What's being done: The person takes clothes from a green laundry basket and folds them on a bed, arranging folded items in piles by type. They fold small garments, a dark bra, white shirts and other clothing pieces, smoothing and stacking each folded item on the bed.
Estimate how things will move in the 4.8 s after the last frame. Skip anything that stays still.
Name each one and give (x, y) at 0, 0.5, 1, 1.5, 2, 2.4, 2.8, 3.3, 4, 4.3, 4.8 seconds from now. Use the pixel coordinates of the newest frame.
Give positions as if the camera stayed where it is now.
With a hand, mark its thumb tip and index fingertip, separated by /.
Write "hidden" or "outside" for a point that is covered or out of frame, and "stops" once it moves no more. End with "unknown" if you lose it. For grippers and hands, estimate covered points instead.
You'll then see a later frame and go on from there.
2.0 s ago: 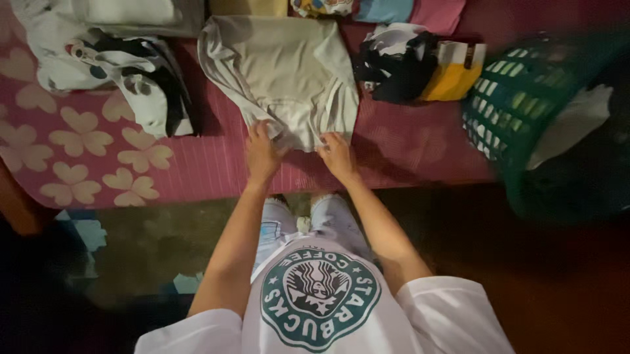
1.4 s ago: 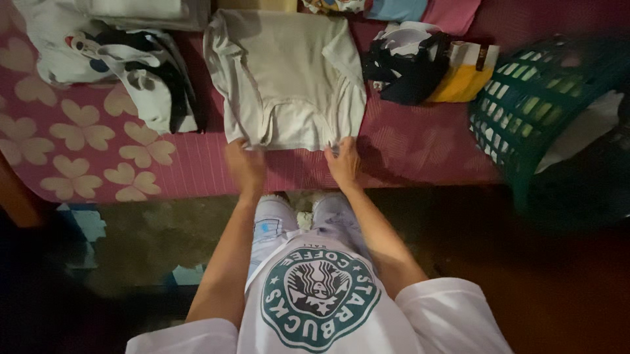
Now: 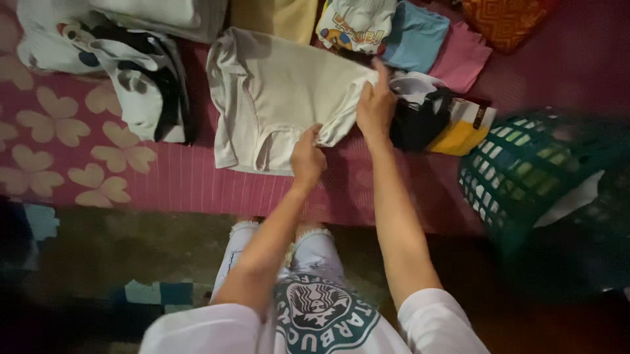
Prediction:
white shirt: (283, 100) (309, 197) (322, 133) (297, 150) (305, 129) (311, 127) (308, 128) (300, 129) (348, 117) (323, 116) (318, 130)
left hand: (316, 144)/(318, 126) (257, 191)/(269, 169) (226, 178)/(215, 167) (257, 208)/(263, 205) (254, 89)/(248, 77) (304, 114)/(309, 100) (345, 122)/(346, 90) (348, 120)/(339, 104) (308, 124)/(314, 116) (268, 163)/(280, 160) (290, 170)/(274, 159)
right hand: (371, 84)/(373, 66) (416, 171)/(418, 160) (455, 212)/(473, 213) (349, 211)/(344, 204) (363, 118)/(370, 115) (357, 123)/(373, 125) (352, 159)/(356, 160) (353, 170)/(356, 167) (353, 187)/(367, 183) (333, 186)/(334, 186) (309, 108)/(301, 91)

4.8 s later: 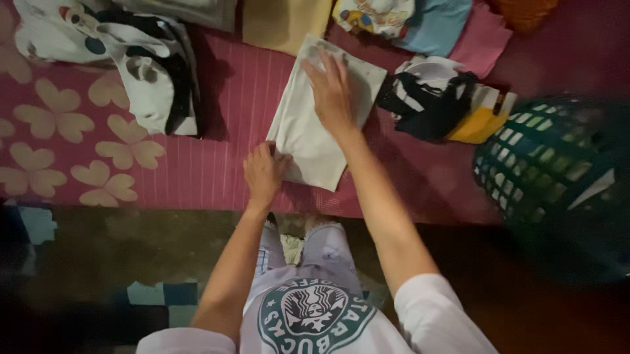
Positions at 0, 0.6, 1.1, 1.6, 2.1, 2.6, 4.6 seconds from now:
white shirt: (323, 113) (323, 118) (325, 121) (321, 143) (327, 122) (320, 121) hidden
stack of folded white and grey clothes: (182, 12) (182, 12) (182, 12) (182, 12) (182, 12) (182, 12) outside
left hand: (290, 158)/(273, 146) (274, 151)/(264, 147) (272, 163)/(299, 161) (287, 164)/(294, 139) (291, 115)/(273, 112) (293, 92)/(281, 93) unknown
right hand: (313, 88)/(305, 68) (296, 67)/(298, 52) (331, 199)/(325, 170) (347, 169)/(351, 158) (364, 109)/(374, 115) (350, 106)/(345, 110) outside

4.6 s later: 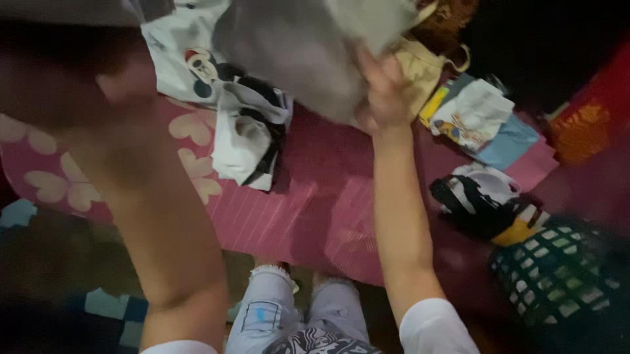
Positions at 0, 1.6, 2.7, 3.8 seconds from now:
stack of folded white and grey clothes: (305, 49) (309, 15) (519, 278) (519, 278)
light green garment: hidden hidden (582, 342) outside
right hand: (361, 52)/(363, 43) (307, 39)/(319, 1) (500, 345)/(518, 348) outside

